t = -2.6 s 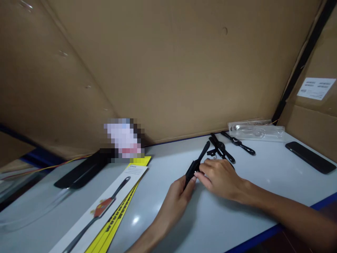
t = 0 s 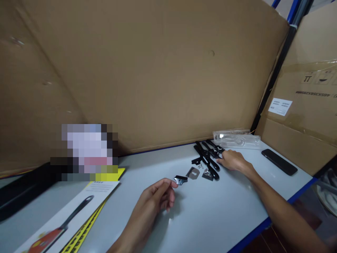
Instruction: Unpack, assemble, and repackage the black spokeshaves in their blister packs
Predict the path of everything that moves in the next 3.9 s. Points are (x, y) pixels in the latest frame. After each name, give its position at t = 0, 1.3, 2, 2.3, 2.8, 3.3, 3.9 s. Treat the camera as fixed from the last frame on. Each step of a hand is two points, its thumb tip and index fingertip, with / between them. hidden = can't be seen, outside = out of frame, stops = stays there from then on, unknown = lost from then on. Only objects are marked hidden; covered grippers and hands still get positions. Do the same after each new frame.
black spokeshave: (207, 155) (161, 163) (160, 169) (164, 170) (166, 172) (166, 170) (173, 173)
slotted steel blade: (193, 173) (193, 173) (193, 173) (192, 172) (194, 176) (195, 174) (182, 172)
left hand: (175, 178)/(178, 188) (165, 174)/(174, 184) (166, 173)/(168, 179) (171, 175)/(169, 184) (172, 175)/(171, 186) (175, 178)/(171, 187) (183, 183)/(178, 188)
right hand: (218, 158)/(223, 163) (155, 188)/(165, 190) (200, 163)/(200, 164) (197, 169)/(197, 164) (196, 180)/(197, 173) (196, 177)/(197, 174) (182, 173)/(190, 175)

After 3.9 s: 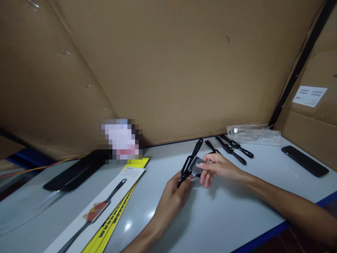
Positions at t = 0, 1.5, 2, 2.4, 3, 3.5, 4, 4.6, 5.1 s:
black spokeshave: (189, 165) (194, 170) (191, 168) (183, 165) (177, 165) (181, 165) (193, 172) (196, 179) (197, 176)
slotted steel blade: (197, 165) (197, 170) (194, 170) (189, 167) (181, 165) (183, 166) (194, 175) (197, 185) (200, 182)
black blade cap: (197, 171) (197, 171) (197, 171) (197, 171) (194, 171) (206, 176) (205, 155) (200, 178) (200, 176)
left hand: (198, 175)/(193, 179) (201, 174)/(194, 193) (197, 173)/(191, 190) (189, 170)/(184, 185) (186, 166)/(181, 181) (189, 168)/(183, 183) (196, 176)/(187, 191) (203, 186)/(185, 196) (200, 182)/(189, 195)
right hand: (197, 166)/(204, 168) (194, 170)/(201, 173) (200, 158)/(202, 165) (223, 155)/(222, 160) (192, 176)/(194, 170) (205, 184)/(203, 178) (208, 154)/(209, 156) (200, 173)/(199, 176) (212, 153)/(211, 156)

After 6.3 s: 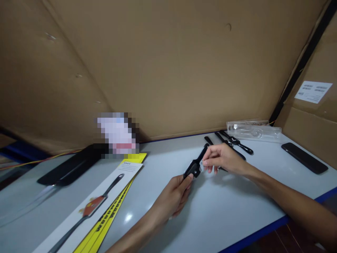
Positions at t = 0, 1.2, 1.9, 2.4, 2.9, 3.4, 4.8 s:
black spokeshave: (193, 168) (192, 170) (192, 175) (193, 174) (193, 173) stops
small silver thumbscrew: (202, 164) (194, 172) (196, 173) (198, 173) (197, 174) (198, 174) (196, 178)
right hand: (202, 163)/(206, 162) (195, 168)/(198, 173) (194, 170)/(190, 174) (200, 175)/(193, 177) (195, 173)/(196, 181) (195, 172)/(201, 181) (196, 186)/(200, 168)

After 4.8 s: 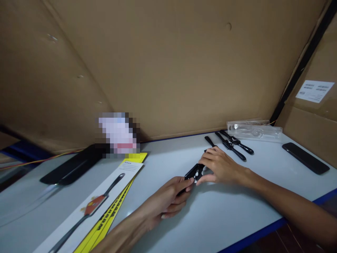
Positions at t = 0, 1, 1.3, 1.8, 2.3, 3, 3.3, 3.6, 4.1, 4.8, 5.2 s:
black spokeshave: (195, 172) (194, 170) (191, 168) (191, 167) (191, 167) (191, 167) (192, 168) (196, 171) stops
black blade cap: (197, 174) (196, 171) (194, 169) (192, 168) (193, 168) (193, 169) (194, 169) (198, 173) stops
small silver thumbscrew: (196, 178) (198, 173) (195, 170) (194, 171) (195, 171) (196, 170) (196, 171) (200, 176) (198, 173) stops
right hand: (196, 186)/(200, 168) (196, 180)/(196, 163) (201, 171)/(193, 162) (193, 177)/(197, 178) (199, 171)/(201, 177) (200, 167)/(200, 172) (201, 166)/(197, 159) (204, 170)/(199, 160) (203, 164)/(203, 159) (197, 177)/(197, 156) (199, 178)/(203, 162)

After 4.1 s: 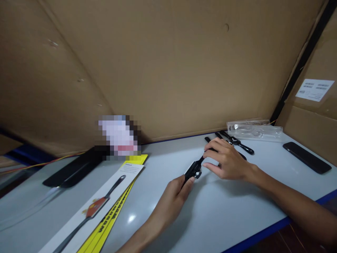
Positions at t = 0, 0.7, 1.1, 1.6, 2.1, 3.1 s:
left hand: (198, 178)/(187, 191) (199, 176)/(188, 190) (201, 178)/(188, 191) (199, 178)/(187, 192) (196, 176)/(186, 189) (198, 181)/(195, 186)
right hand: (202, 165)/(203, 160) (198, 178)/(197, 157) (199, 179)/(204, 163) (198, 178)/(202, 163) (196, 175)/(200, 171) (195, 175)/(200, 174)

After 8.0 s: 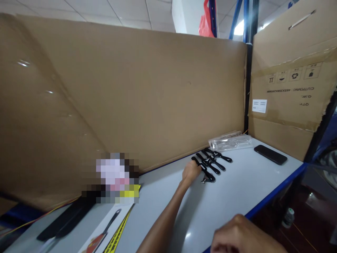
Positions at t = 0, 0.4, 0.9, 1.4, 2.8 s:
black spokeshave: (202, 169) (197, 164) (168, 185) (169, 183) (173, 184)
left hand: (202, 164)/(199, 164) (197, 159)/(197, 162) (171, 175)/(170, 180) (176, 183)/(175, 184) (178, 185)/(179, 186)
right hand: (209, 244)/(211, 250) (206, 155)/(207, 164) (196, 160)/(197, 163) (199, 170)/(198, 169) (203, 174)/(205, 175)

